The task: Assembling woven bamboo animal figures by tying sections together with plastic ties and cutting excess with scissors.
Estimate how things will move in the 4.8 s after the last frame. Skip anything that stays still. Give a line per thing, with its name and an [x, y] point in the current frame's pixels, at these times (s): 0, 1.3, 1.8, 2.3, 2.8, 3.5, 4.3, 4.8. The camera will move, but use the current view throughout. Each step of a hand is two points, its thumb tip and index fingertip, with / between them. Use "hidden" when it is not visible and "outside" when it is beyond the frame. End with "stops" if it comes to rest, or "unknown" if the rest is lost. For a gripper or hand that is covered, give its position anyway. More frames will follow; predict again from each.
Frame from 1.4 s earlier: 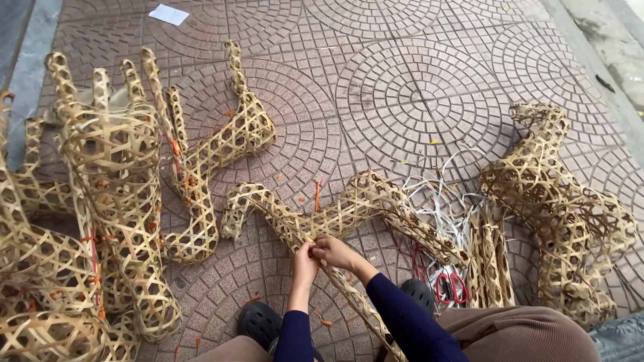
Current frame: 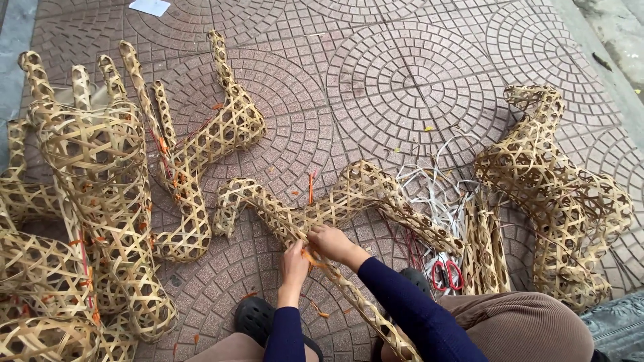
woven bamboo animal figure: [322, 212] [319, 220] [309, 212] [308, 210] [311, 209] [315, 198] [313, 200] [306, 207]
orange plastic tie: [310, 257] [310, 256] [304, 254] [299, 246] [303, 253] [295, 202] [288, 199] [283, 208]
left hand: [309, 249]/[310, 248] [313, 250]/[312, 245] [300, 240]/[301, 237] [297, 244]/[287, 233] [299, 246]/[299, 244] [306, 241]/[305, 250] [281, 234]/[283, 236] [286, 229]/[288, 229]
right hand: [307, 245]/[313, 239] [313, 253]/[315, 253] [304, 244]/[305, 242] [303, 245]/[302, 242] [299, 241]/[297, 244] [306, 214]/[299, 203] [413, 252]/[426, 244] unknown

